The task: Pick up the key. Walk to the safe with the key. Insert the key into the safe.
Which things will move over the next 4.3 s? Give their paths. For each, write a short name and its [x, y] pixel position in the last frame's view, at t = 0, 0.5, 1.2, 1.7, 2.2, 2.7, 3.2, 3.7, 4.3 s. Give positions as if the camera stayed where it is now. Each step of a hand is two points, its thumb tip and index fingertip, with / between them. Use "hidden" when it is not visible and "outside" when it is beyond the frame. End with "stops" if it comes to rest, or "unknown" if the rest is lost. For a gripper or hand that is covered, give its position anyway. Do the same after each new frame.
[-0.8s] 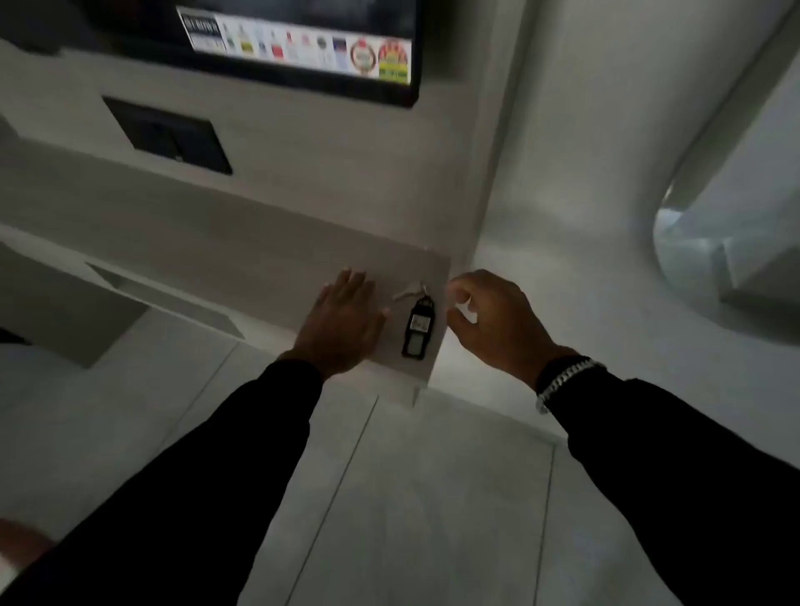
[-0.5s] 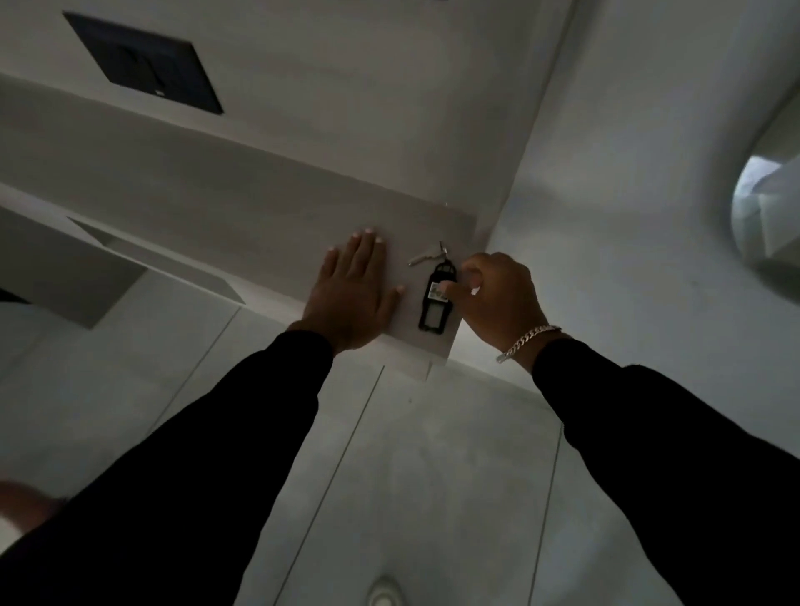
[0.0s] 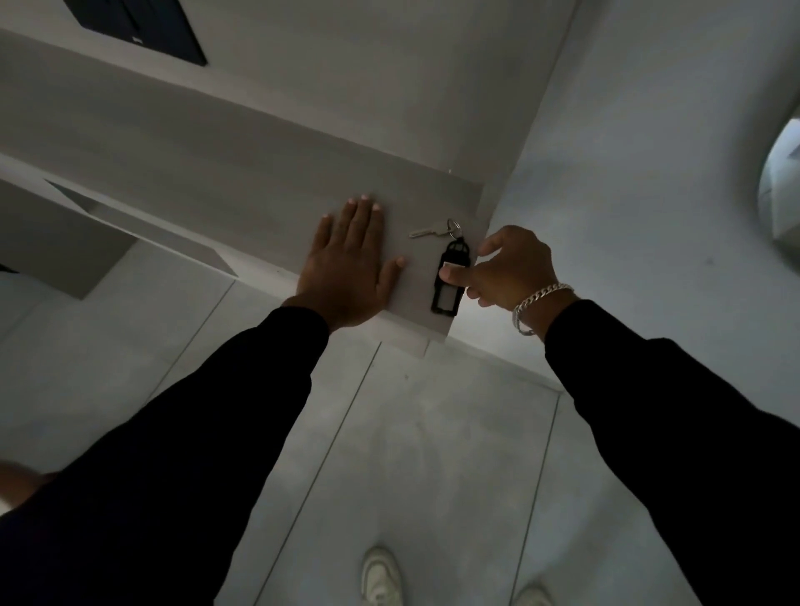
silver key with black key tag: [452, 270] [469, 273] outside hidden hidden hidden hidden hidden hidden
left hand: [399, 256]/[370, 209] [409, 271]/[379, 226] [710, 281]/[637, 160] unknown
right hand: [440, 273]/[480, 262] [473, 271]/[481, 279] outside unknown

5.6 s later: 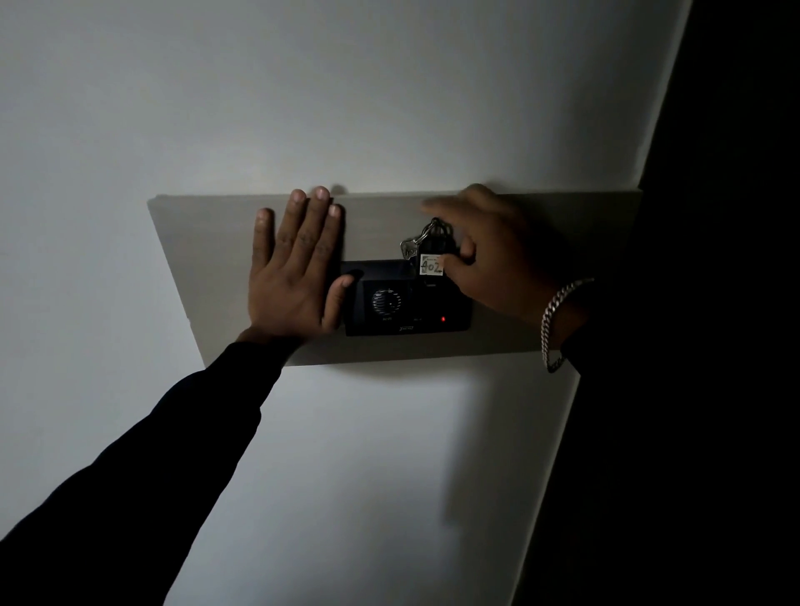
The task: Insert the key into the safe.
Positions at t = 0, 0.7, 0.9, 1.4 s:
right hand: [450, 252]/[431, 207] [423, 218]/[423, 215] [424, 221]/[419, 216] [431, 235]/[427, 227]

